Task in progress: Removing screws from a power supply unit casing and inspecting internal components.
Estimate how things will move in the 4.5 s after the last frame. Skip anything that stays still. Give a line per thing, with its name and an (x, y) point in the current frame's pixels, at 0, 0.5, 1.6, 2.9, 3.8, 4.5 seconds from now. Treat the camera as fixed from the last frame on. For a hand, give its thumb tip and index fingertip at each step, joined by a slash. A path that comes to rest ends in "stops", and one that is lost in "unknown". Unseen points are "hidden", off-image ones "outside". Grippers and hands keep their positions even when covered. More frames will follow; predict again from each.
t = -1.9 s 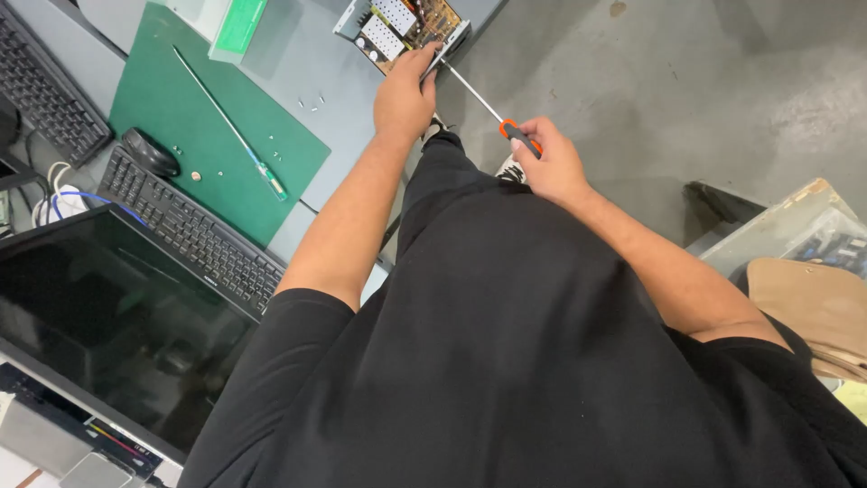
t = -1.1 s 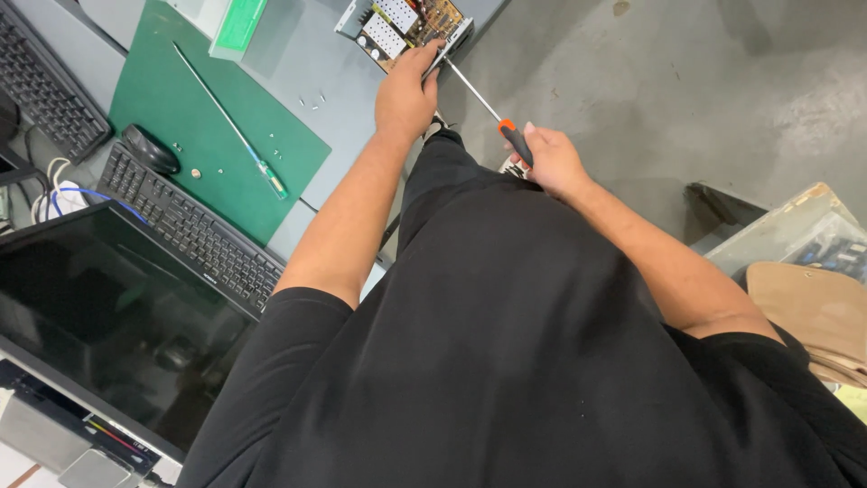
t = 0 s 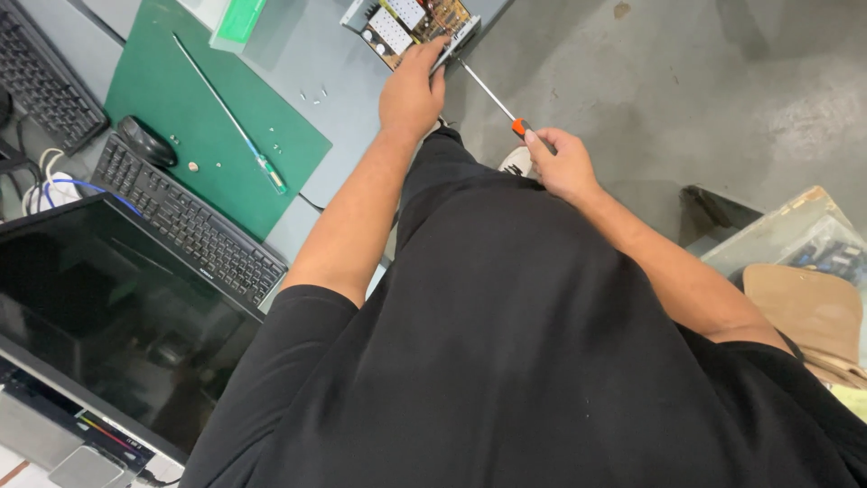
orange and black screwdriver: (508, 114) (550, 120) (504, 127) (494, 165) (488, 142) (484, 137)
open power supply unit: (412, 23) (419, 39) (419, 39) (419, 39) (428, 51) (429, 59)
small silver screw: (303, 96) hidden (418, 80) (432, 130) (440, 101) (438, 96)
left hand: (437, 68)/(447, 38) (316, 108)/(309, 100) (411, 75)/(424, 93) (431, 111)/(435, 130) (419, 99)/(416, 76) (417, 102)/(413, 85)
right hand: (527, 133)/(520, 149) (566, 135)/(555, 149) (535, 151)/(521, 154) (521, 180)/(507, 190) (513, 158)/(501, 169) (508, 152)/(496, 163)

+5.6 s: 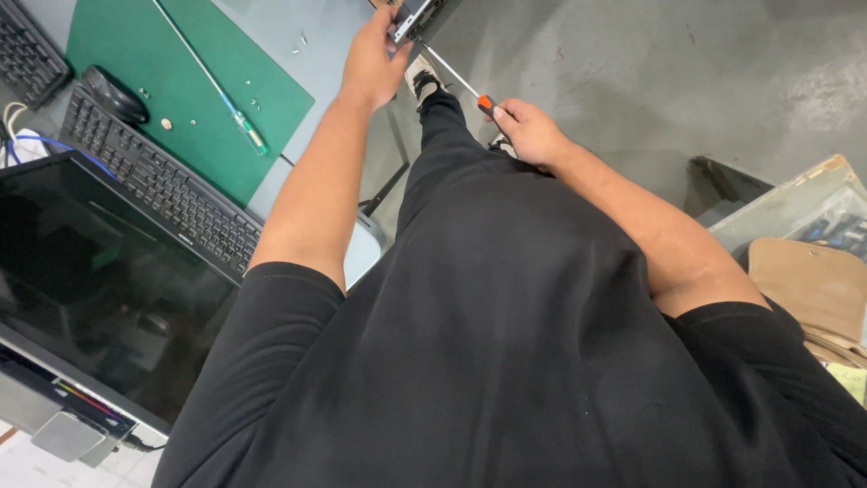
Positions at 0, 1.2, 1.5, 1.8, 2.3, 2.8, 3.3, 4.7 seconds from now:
small silver screw: (421, 42) (422, 45) (427, 39) (429, 45) (428, 52) (424, 67) (415, 46) hidden
left hand: (405, 45)/(404, 30) (404, 67)/(417, 59) (410, 56)/(417, 54) (419, 51)/(436, 53) (421, 47)/(433, 44) (417, 60)/(429, 55) (426, 60)/(440, 55) (399, 60)/(381, 15)
right hand: (498, 110)/(487, 122) (498, 108)/(492, 118) (502, 104)/(491, 116) (506, 111)/(497, 123) (508, 118)/(502, 129) (508, 119)/(508, 123) (493, 115)/(483, 129) (484, 124)/(488, 113)

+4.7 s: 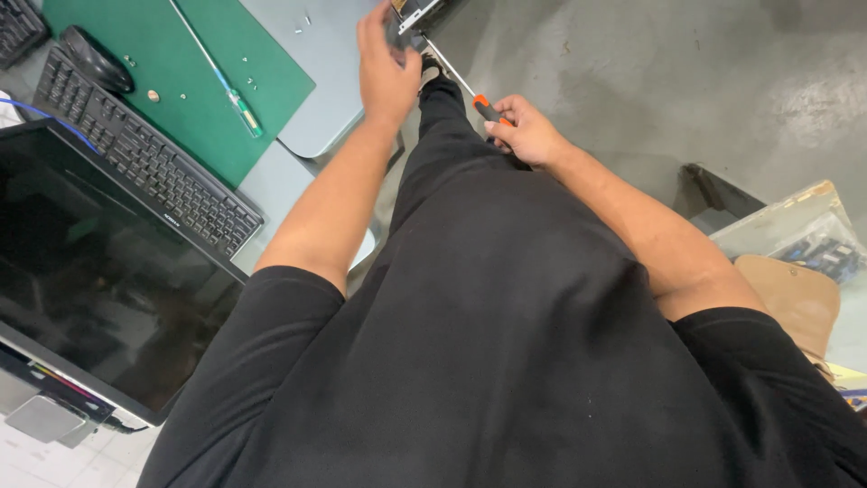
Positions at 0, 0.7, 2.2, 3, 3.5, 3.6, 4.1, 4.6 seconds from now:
orange and black screwdriver: (471, 94) (476, 94) (487, 92) (494, 80) (482, 96) (481, 98) (473, 102) (461, 103)
open power supply unit: (416, 9) (422, 8) outside stops
left hand: (406, 53)/(392, 3) (411, 38)/(412, 21) (421, 48)/(415, 22) (419, 49)/(415, 27) (420, 49)/(417, 26) (421, 49)/(415, 22) (416, 48)/(411, 26) (408, 46)/(407, 26)
right hand: (489, 125)/(493, 113) (508, 108)/(492, 129) (514, 121)/(520, 112) (526, 110)/(529, 95) (514, 114)/(505, 127) (514, 109)/(499, 129) (501, 115)/(487, 141) (480, 121)/(473, 143)

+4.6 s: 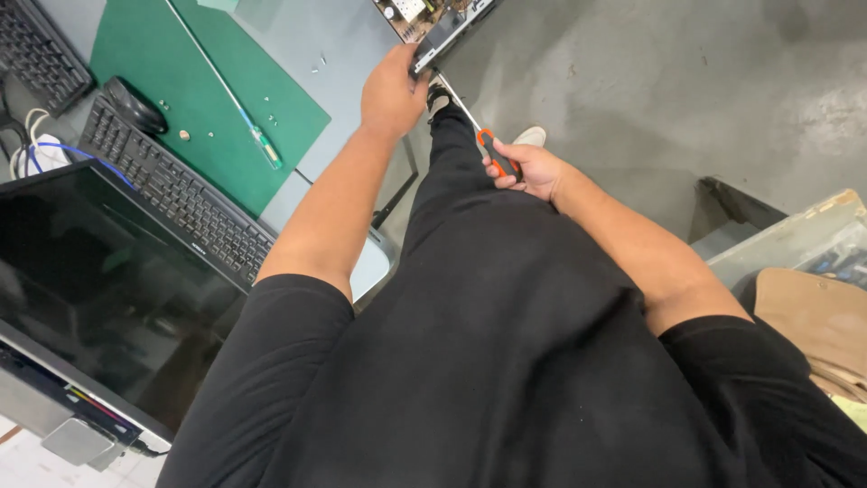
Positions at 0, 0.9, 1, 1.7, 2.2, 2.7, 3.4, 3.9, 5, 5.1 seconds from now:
orange and black screwdriver: (475, 125) (482, 119) (482, 119) (474, 128) (475, 125) (514, 99) (521, 87) (509, 99) (506, 87) (501, 96)
open power supply unit: (433, 16) (431, 19) (431, 19) (434, 13) (425, 1) outside outside outside outside outside
left hand: (424, 75)/(422, 56) (428, 74)/(422, 60) (431, 72)/(417, 64) (431, 72)/(418, 66) (428, 69)/(420, 63) (448, 44)/(449, 6) (448, 36)/(457, 14) (446, 36)/(455, 13) (445, 30)/(456, 10) (442, 27)/(453, 6)
right hand: (495, 141)/(488, 162) (492, 134)/(506, 154) (492, 136)/(508, 155) (485, 133)/(471, 159) (489, 126)/(469, 158) (527, 131)/(529, 135) (539, 117)/(543, 103) (528, 109)/(505, 128) (520, 103)/(509, 117) (513, 98)/(496, 118)

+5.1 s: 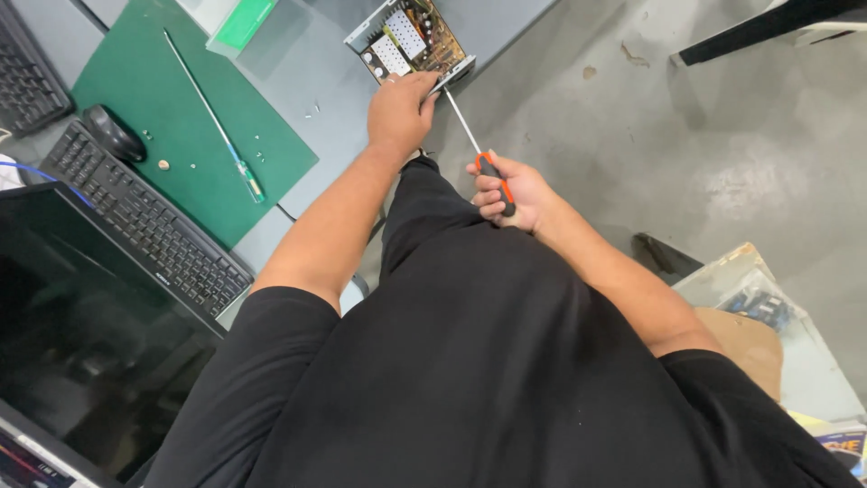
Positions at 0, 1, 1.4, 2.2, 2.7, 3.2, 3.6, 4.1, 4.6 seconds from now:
orange and black screwdriver: (478, 150) (519, 179) (506, 182) (482, 183) (482, 187) (460, 174) (455, 169) (451, 170) (447, 173)
open power supply unit: (409, 45) (417, 86) (417, 86) (417, 86) (417, 86) (417, 86) (417, 86) (424, 86) (413, 68)
small silver screw: (308, 115) (308, 115) (343, 124) (426, 146) (433, 143) (416, 122) (412, 117) stops
left hand: (430, 92)/(439, 77) (309, 128)/(299, 111) (304, 118)/(303, 121) (422, 143)/(425, 143) (427, 139)/(433, 135) (417, 128)/(425, 119) (416, 127)/(426, 120) (399, 120)/(406, 99) (403, 119)/(408, 105)
right hand: (488, 153)/(473, 169) (521, 190)/(519, 206) (509, 192)/(532, 206) (493, 200)/(494, 201) (485, 205)/(501, 201) (463, 188)/(474, 195) (460, 184)/(468, 193) (455, 183)/(462, 189) (455, 181)/(446, 200)

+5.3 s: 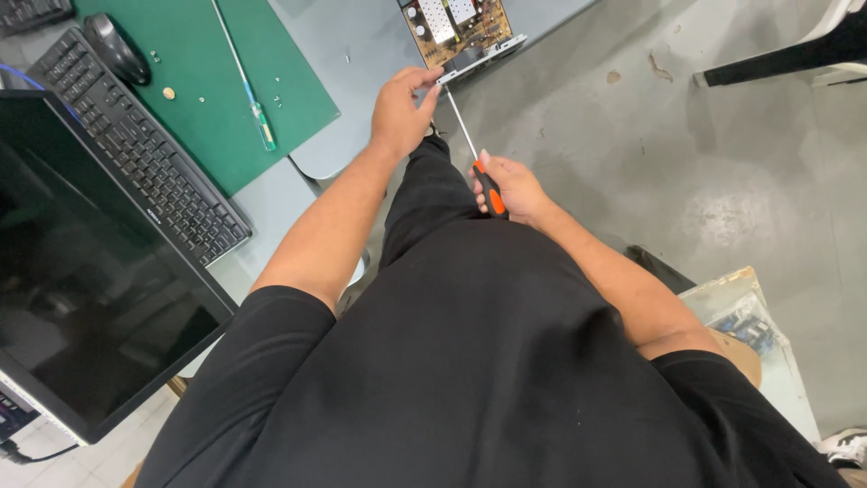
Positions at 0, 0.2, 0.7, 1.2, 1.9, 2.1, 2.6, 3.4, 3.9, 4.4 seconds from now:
orange and black screwdriver: (475, 155) (473, 154) (470, 150) (468, 152) (472, 149) (472, 151) (476, 164) (507, 171) (508, 151) (533, 161)
small silver screw: (347, 58) (347, 58) (347, 58) (347, 58) (347, 58) (347, 58) (347, 58) (417, 127) (451, 103) (475, 116)
left hand: (435, 87)/(444, 73) (436, 88)/(443, 74) (433, 86)/(442, 73) (431, 87)/(441, 74) (433, 83)/(442, 71) (430, 83)/(440, 71) (398, 88)/(393, 60) (408, 133)/(409, 127) (447, 92)/(453, 113) (474, 104)/(470, 123)
right hand: (481, 149)/(473, 176) (486, 144)/(470, 176) (470, 146)/(470, 170) (470, 139)/(466, 168) (477, 148)/(465, 168) (466, 160)/(463, 180) (482, 177)/(478, 193) (511, 192)/(516, 186) (513, 176)/(513, 169) (539, 184)/(539, 172)

